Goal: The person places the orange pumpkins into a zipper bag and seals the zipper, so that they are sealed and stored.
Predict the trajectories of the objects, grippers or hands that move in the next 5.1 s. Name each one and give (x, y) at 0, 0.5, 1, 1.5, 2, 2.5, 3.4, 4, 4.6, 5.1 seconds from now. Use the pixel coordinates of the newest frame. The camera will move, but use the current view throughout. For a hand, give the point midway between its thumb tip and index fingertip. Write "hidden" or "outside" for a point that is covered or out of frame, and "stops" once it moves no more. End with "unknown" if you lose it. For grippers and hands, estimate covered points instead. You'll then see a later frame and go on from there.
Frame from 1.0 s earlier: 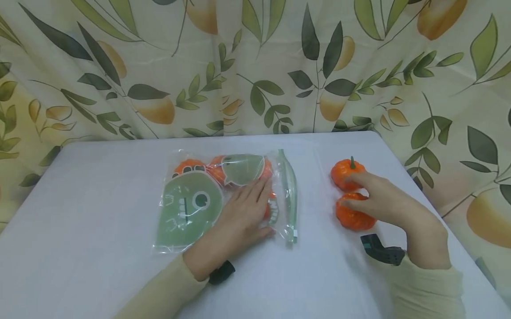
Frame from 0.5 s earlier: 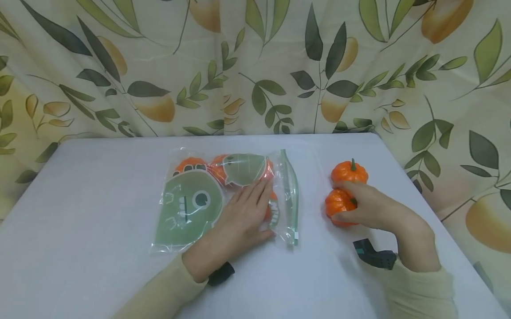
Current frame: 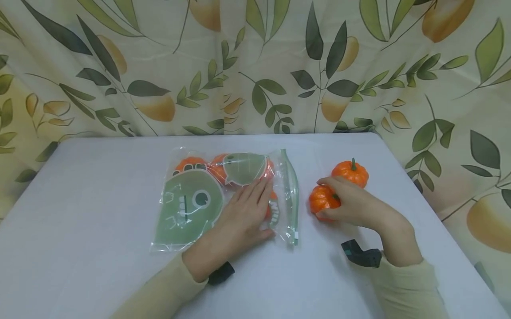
small orange pumpkin: (326, 202) (322, 201) (310, 198) (295, 201) (290, 202) (282, 203) (275, 204) (268, 205) (256, 199) (255, 197)
right hand: (324, 200) (327, 201) (318, 195) (310, 195) (306, 197) (298, 199) (303, 203) (297, 200) (294, 203) (318, 188)

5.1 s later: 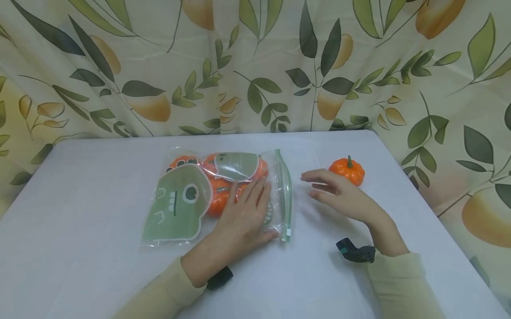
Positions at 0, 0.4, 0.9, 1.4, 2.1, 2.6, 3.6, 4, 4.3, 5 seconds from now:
small orange pumpkin: (347, 173) (345, 174) (344, 174) (341, 175) (330, 181) (328, 182) (317, 188) (316, 189) (314, 191) (299, 199)
right hand: (314, 186) (345, 162) (357, 162) (356, 166) (342, 171) (338, 177) (327, 184) (323, 186) (319, 189) (303, 194)

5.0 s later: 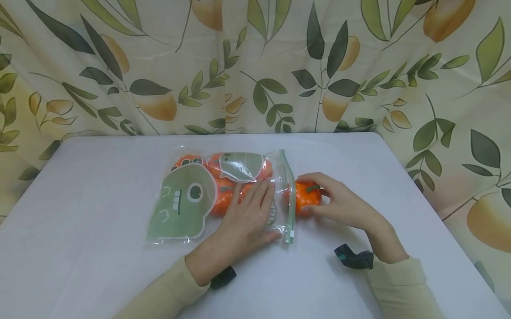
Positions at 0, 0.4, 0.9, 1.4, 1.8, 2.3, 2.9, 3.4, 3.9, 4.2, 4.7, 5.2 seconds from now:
small orange pumpkin: (303, 199) (296, 201) (292, 202) (282, 203) (279, 203) (271, 203) (258, 199) (253, 203) stops
right hand: (307, 195) (306, 197) (308, 198) (302, 200) (301, 201) (295, 199) (294, 204) (297, 200) (302, 204) (297, 209) (294, 205) (295, 201)

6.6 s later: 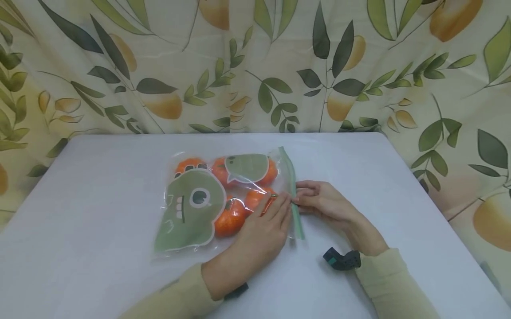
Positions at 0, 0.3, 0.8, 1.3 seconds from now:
right hand: (303, 192) (301, 184) (297, 174) (294, 159)

